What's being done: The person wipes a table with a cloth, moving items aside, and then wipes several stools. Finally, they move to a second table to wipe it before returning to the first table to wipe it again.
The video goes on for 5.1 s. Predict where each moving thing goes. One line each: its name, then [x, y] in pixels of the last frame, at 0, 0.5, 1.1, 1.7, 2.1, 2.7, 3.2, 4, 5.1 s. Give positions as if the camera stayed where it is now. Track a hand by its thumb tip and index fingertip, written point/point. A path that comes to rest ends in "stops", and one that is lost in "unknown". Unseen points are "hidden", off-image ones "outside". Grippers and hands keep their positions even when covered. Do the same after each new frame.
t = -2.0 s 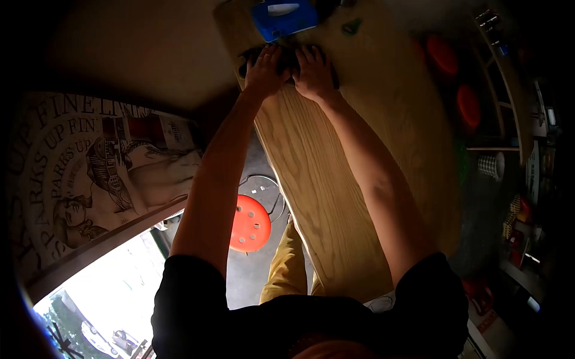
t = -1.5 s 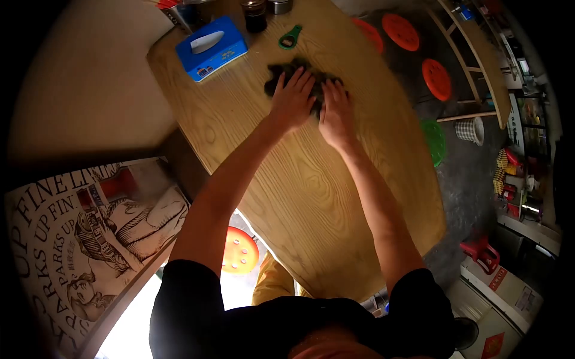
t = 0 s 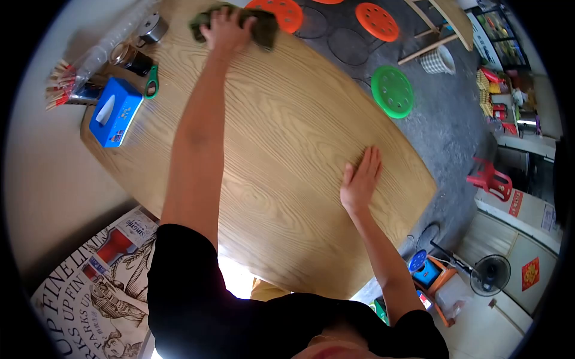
olive green cloth: [235, 27] [317, 193] [408, 194] [296, 265] [319, 271] [274, 207] [349, 272] [431, 309] [499, 196]
left hand: [252, 20]/[236, 6] [328, 213]/[328, 188] [414, 203]/[423, 188] [303, 269]/[300, 251] [330, 278]/[330, 261] [267, 211]/[259, 195] [359, 280]/[363, 267] [433, 299]/[435, 295] [507, 180]/[506, 176]
right hand: [349, 162]/[371, 147] [369, 177]/[383, 168] [376, 312]/[389, 308] [372, 317]/[382, 310] [348, 329]/[358, 323] [345, 342]/[355, 339] [354, 333]/[361, 328] [440, 312]/[437, 307] [494, 211]/[495, 208]

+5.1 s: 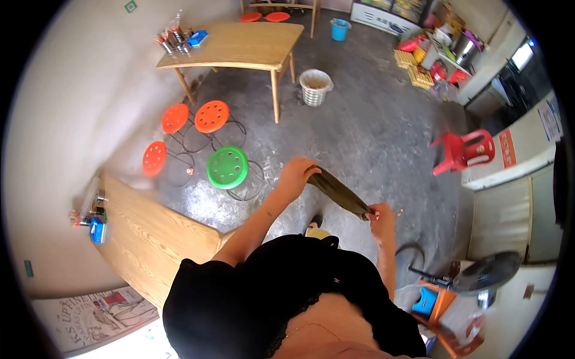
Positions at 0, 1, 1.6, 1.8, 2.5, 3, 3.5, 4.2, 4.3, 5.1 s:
olive green cloth: [340, 193] [283, 101] [261, 38] [264, 53] [263, 33] [277, 55] [264, 32] [269, 42] [267, 40] [268, 66]
left hand: [317, 169]/[315, 164] [254, 101]/[255, 97] [239, 49]/[240, 47] [248, 64]/[248, 61] [263, 34]/[260, 30] [276, 57]/[279, 51] [263, 34]/[260, 29] [271, 45]/[266, 40] [269, 44]/[264, 40] [279, 68]/[268, 70]
right hand: [368, 212]/[369, 207] [314, 96]/[309, 94] [282, 42]/[279, 41] [278, 60]/[277, 57] [264, 33]/[266, 28] [276, 61]/[283, 55] [264, 34]/[268, 28] [273, 45]/[274, 38] [271, 43]/[273, 36] [277, 68]/[270, 68]

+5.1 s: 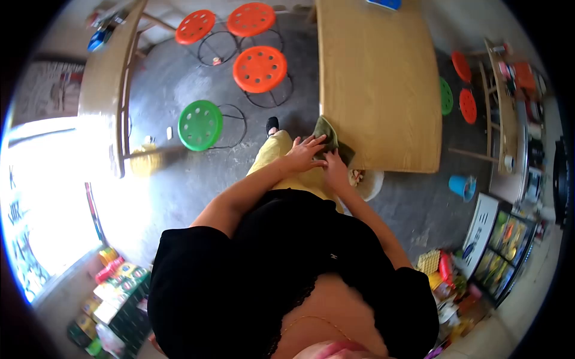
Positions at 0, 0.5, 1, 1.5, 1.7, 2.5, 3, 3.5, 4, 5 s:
olive green cloth: [331, 141] [285, 152] [288, 170] [298, 198] [254, 202] [198, 127] [198, 119] [206, 105] [204, 114] [253, 66]
left hand: [324, 164]/[324, 142] [263, 131]/[263, 128] [260, 136]/[267, 136] [281, 186]/[280, 189] [270, 224]/[273, 209] [199, 163]/[202, 163] [191, 141]/[200, 141] [191, 143]/[200, 142] [190, 144]/[199, 144] [245, 87]/[253, 90]
right hand: [325, 159]/[328, 144] [301, 149]/[304, 137] [337, 178]/[334, 178] [318, 197]/[310, 187] [278, 194]/[269, 192] [213, 148]/[207, 137] [190, 126]/[191, 111] [202, 111]/[198, 101] [203, 126]/[194, 116] [249, 69]/[247, 59]

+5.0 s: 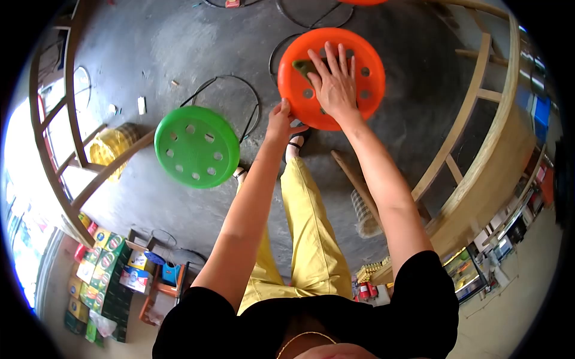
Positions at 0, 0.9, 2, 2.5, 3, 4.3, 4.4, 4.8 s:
olive green cloth: [321, 72] [348, 105] [405, 141] [423, 91] outside outside [434, 7] outside
orange stool: [332, 79] [333, 80] [372, 125] [390, 121] stops
orange stool: [362, 2] [362, 2] [362, 2] [362, 2] outside outside outside outside
left hand: [286, 95]/[296, 98] [285, 96]/[296, 100] [331, 133]/[330, 134] [295, 23]/[287, 23] outside outside [362, 8]/[355, 3] outside
right hand: [311, 72]/[313, 50] [346, 107]/[341, 87] [397, 138]/[409, 137] [431, 93]/[432, 94] outside outside outside/[436, 5] outside

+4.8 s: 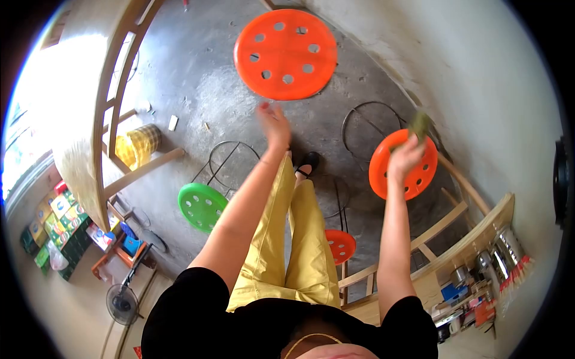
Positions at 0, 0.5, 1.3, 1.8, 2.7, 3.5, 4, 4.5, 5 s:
olive green cloth: [418, 127] [301, 60] [281, 34] [334, 33] [266, 128] [215, 208] [207, 205] [211, 204] [169, 211]
green stool: [203, 207] [203, 207] [203, 207] [203, 207] [193, 211] [203, 207] [207, 201] [204, 205] [176, 212]
orange stool: [286, 54] [290, 55] [280, 52] [277, 50] [259, 43] stops
left hand: [276, 102]/[266, 99] [265, 78]/[259, 76] [258, 81]/[250, 74] [252, 74]/[245, 67] [222, 210]/[220, 212] [231, 213]/[227, 216] [239, 205]/[238, 204] [246, 281]/[248, 280] [182, 275]/[184, 271]
right hand: [416, 133]/[423, 126] [299, 78]/[289, 59] [263, 43]/[267, 25] [317, 26]/[335, 32] [258, 124]/[262, 116] [227, 215]/[218, 218] [217, 209]/[212, 211] [219, 213]/[219, 208] [166, 213]/[169, 206]

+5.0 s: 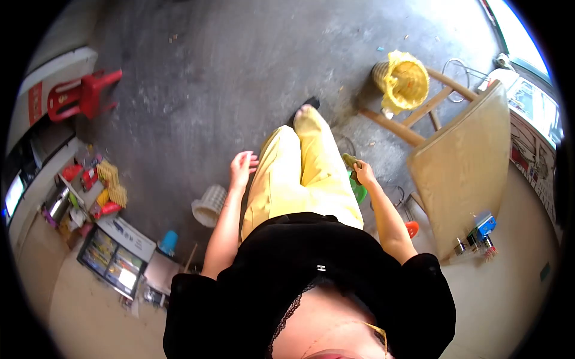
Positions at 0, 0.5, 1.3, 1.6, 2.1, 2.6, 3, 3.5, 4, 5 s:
olive green cloth: [351, 163] [409, 75] [510, 73] [504, 93] [492, 106] [488, 96] [495, 94] [480, 119] [482, 146] hidden
orange stool: hidden [494, 100] [494, 100] [494, 100] [497, 102] [498, 103] [500, 105] [500, 105] [503, 133] [503, 140]
left hand: [248, 154]/[251, 152] [231, 44]/[231, 49] [487, 12]/[483, 12] [500, 50]/[496, 48] [490, 80]/[486, 79] [493, 80]/[488, 80] [492, 79]/[488, 78] [492, 81]/[489, 79] [494, 115]/[494, 112] [493, 60]/[490, 59]
right hand: [352, 162]/[353, 159] [420, 77]/[415, 75] [511, 77]/[509, 78] [506, 92]/[503, 101] [492, 96]/[494, 108] [486, 88]/[491, 95] [493, 85]/[498, 93] [484, 119]/[478, 117] [485, 142]/[481, 146] outside

